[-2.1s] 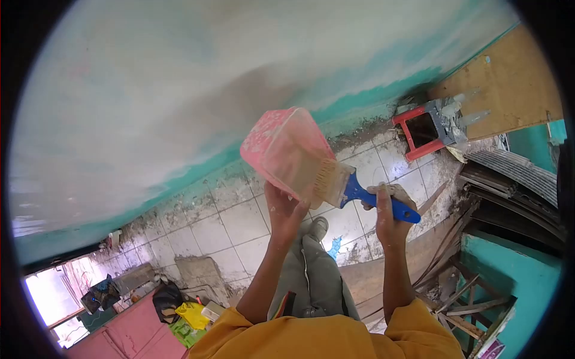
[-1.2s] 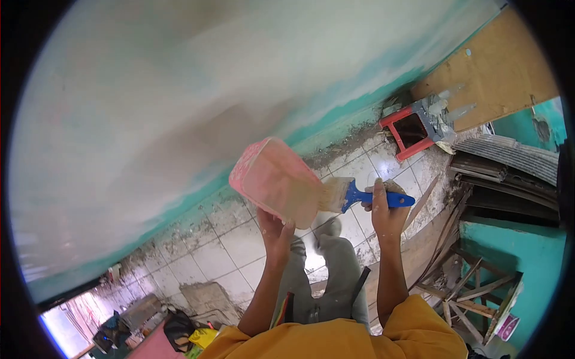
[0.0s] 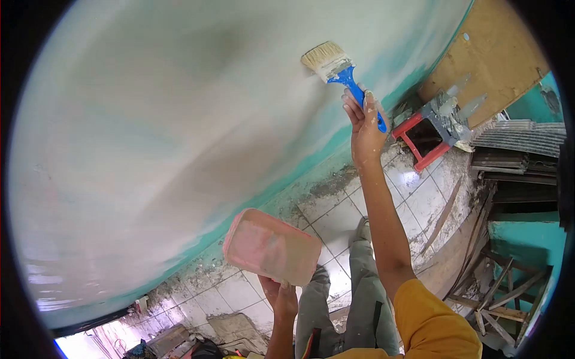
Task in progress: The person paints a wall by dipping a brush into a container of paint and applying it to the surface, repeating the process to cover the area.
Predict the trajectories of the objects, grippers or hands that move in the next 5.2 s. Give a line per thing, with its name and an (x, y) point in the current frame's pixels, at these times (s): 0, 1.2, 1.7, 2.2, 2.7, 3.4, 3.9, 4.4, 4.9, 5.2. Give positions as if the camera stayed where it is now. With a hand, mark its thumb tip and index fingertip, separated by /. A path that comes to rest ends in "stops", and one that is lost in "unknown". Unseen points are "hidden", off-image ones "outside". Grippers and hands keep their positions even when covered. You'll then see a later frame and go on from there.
pink plastic paint container: (271, 248) (282, 246) (289, 249) (293, 215) (329, 225) (304, 235) (299, 249) (295, 264) (299, 267) (299, 269)
blue-handled paintbrush: (344, 78) (330, 145) (330, 132) (366, 170) (375, 236) (375, 234) (365, 180) (328, 143) (331, 121) (325, 142)
left hand: (288, 277)/(268, 258) (294, 271)/(278, 257) (305, 274)/(284, 261) (315, 240)/(289, 230) (358, 260)/(320, 239) (345, 267)/(303, 248) (324, 275)/(298, 263) (319, 284)/(294, 278) (322, 289)/(298, 282) (322, 291)/(299, 284)
right hand: (371, 96)/(359, 90) (342, 148)/(336, 146) (345, 143)/(339, 137) (385, 170)/(378, 170) (394, 226)/(389, 232) (398, 223)/(392, 227) (383, 187)/(376, 183) (342, 151)/(336, 148) (351, 132)/(343, 126) (340, 152)/(334, 148)

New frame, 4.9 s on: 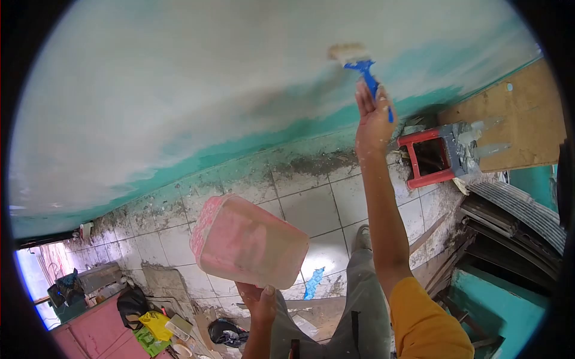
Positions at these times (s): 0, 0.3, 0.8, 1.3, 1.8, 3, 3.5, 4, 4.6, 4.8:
pink plastic paint container: (249, 242) (249, 245) (259, 250) (246, 247) (247, 256) (229, 268) (230, 268) (219, 270) stops
blue-handled paintbrush: (362, 67) (337, 102) (351, 78) (323, 127) (332, 87) (312, 122) (303, 114) (305, 82) (297, 117) (304, 76)
left hand: (272, 284)/(242, 262) (271, 285)/(242, 264) (280, 289)/(252, 268) (265, 288)/(239, 266) (268, 296)/(243, 275) (246, 306)/(225, 285) (246, 306)/(228, 287) (236, 307)/(218, 290) (231, 304)/(214, 286) (235, 306)/(217, 285)
right hand: (383, 89)/(374, 81) (351, 119)/(344, 113) (369, 103)/(361, 93) (333, 135)/(329, 133) (350, 112)/(341, 103) (320, 132)/(317, 130) (315, 130)/(311, 123) (318, 110)/(315, 102) (308, 128)/(306, 126) (317, 106)/(312, 97)

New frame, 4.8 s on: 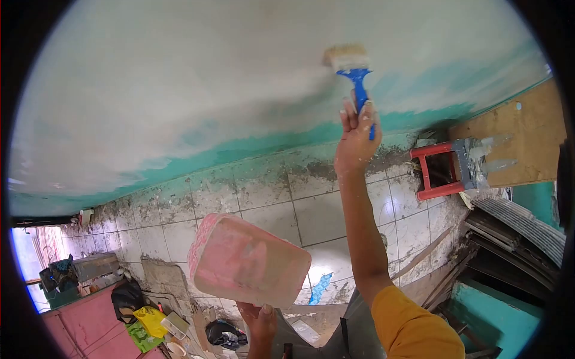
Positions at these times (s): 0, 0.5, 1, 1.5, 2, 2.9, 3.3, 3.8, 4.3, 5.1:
pink plastic paint container: (249, 261) (244, 259) (244, 261) (243, 260) (229, 256) (205, 244) (192, 235) hidden hidden outside
blue-handled paintbrush: (357, 76) (326, 132) (339, 91) (324, 114) (307, 141) (306, 142) (375, 258) hidden hidden hidden
left hand: (267, 304)/(244, 283) (262, 301)/(240, 282) (261, 302)/(241, 287) (260, 302)/(240, 285) (245, 298)/(227, 279) (216, 288)/(200, 263) (214, 304)/(193, 252) unknown
right hand: (369, 106)/(360, 98) (333, 140)/(330, 139) (353, 118)/(344, 107) (335, 127)/(330, 125) (316, 146)/(313, 144) (318, 154)/(315, 150) (436, 266)/(418, 272) unknown

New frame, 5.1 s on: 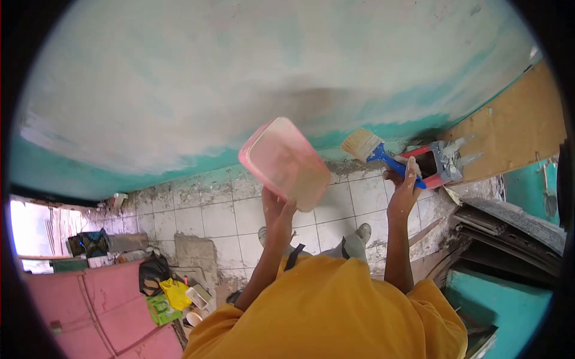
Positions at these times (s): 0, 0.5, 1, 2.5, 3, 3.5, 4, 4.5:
pink plastic paint container: (284, 164) (265, 172) (262, 183) (266, 190) (261, 194) (253, 192) (245, 179) (250, 181)
blue-handled paintbrush: (379, 153) (326, 141) (319, 134) (321, 118) (313, 129) (308, 134) (309, 119) (306, 142)
left hand: (295, 198)/(280, 178) (274, 190)/(259, 182) (269, 201)/(259, 193) (272, 208)/(263, 202) (268, 212)/(258, 206) (260, 210)/(250, 204) (244, 201)/(241, 190) (250, 199)/(246, 189)
right hand: (412, 164)/(400, 161) (333, 147)/(331, 147) (323, 143)/(323, 141) (327, 131)/(325, 128) (318, 137)/(317, 135) (313, 142)/(312, 140) (314, 131)/(314, 129) (309, 147)/(309, 148)

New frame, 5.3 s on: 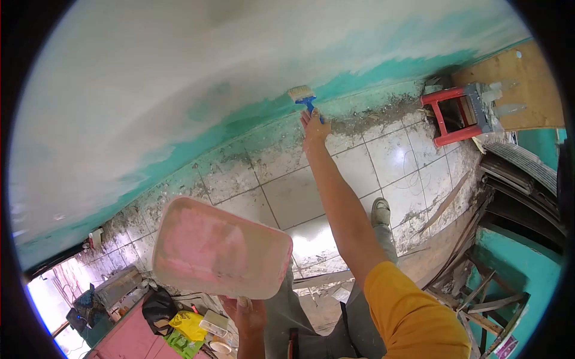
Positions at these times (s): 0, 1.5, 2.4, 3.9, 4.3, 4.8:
pink plastic paint container: (222, 249) (287, 239) (284, 249) (278, 245) (263, 238) (489, 195)
blue-handled paintbrush: (307, 101) (363, 65) (358, 72) (398, 21) (350, 93) (504, 159)
left hand: (243, 296)/(221, 271) (319, 293)/(288, 267) (320, 299)/(289, 276) (311, 305)/(280, 272) (295, 294)/(266, 270) (508, 266)/(455, 223)
right hand: (317, 109)/(313, 109) (377, 81)/(369, 80) (370, 85)/(365, 85) (419, 52)/(407, 46) (359, 101)/(354, 102) (518, 170)/(512, 169)

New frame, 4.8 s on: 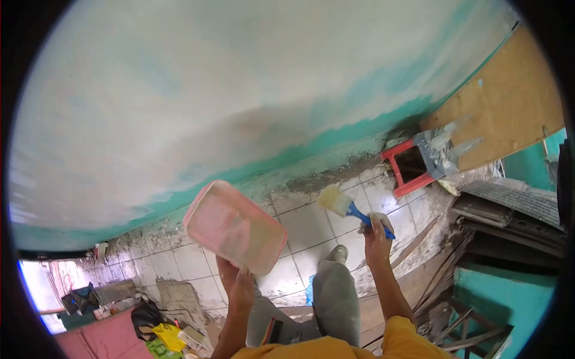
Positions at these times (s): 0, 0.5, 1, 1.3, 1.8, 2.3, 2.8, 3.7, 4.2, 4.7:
pink plastic paint container: (234, 228) (382, 216) (437, 243) (376, 227) (300, 204) (291, 210) (263, 223) (260, 236) (262, 235) (260, 240)
blue-handled paintbrush: (353, 210) (473, 242) (485, 269) (486, 252) (424, 160) (341, 135) (320, 139) (318, 147) (330, 107) (317, 147)
left hand: (247, 262)/(228, 238) (412, 281)/(361, 236) (457, 314)/(404, 263) (420, 307)/(346, 249) (344, 262)/(297, 226) (314, 238)/(284, 226) (279, 247)/(258, 238) (277, 259)/(258, 252) (277, 259)/(260, 253) (276, 264)/(257, 257)
right hand: (375, 217)/(370, 217) (503, 242)/(495, 236) (505, 261)/(498, 267) (518, 236)/(501, 247) (461, 151)/(443, 155) (355, 150)/(348, 147) (329, 148)/(325, 148) (324, 153)/(321, 158) (341, 127)/(337, 134) (323, 154)/(319, 158)

